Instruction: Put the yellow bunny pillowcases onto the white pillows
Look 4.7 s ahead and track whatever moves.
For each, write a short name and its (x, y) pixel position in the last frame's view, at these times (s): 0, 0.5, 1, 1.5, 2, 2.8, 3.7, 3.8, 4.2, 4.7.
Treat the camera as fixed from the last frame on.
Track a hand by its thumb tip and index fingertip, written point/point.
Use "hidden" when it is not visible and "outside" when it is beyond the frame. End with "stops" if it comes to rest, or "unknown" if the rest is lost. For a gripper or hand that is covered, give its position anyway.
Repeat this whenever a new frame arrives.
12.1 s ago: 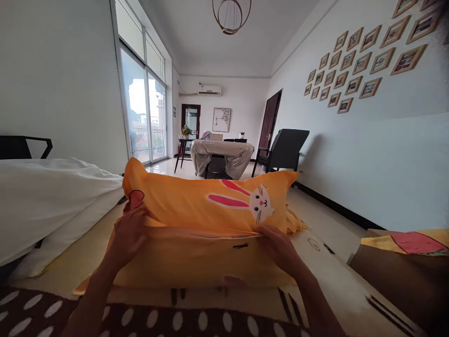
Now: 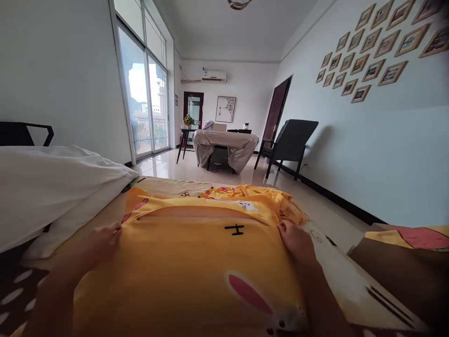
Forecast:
right hand: (276, 225)/(276, 229) (237, 235)/(231, 225) (241, 232)/(238, 229) (240, 233)/(240, 240) (234, 228)/(238, 234) (239, 232)/(233, 228) (249, 225)/(243, 227) (250, 226)/(245, 228) (259, 245)/(241, 227) (246, 248)/(241, 246)

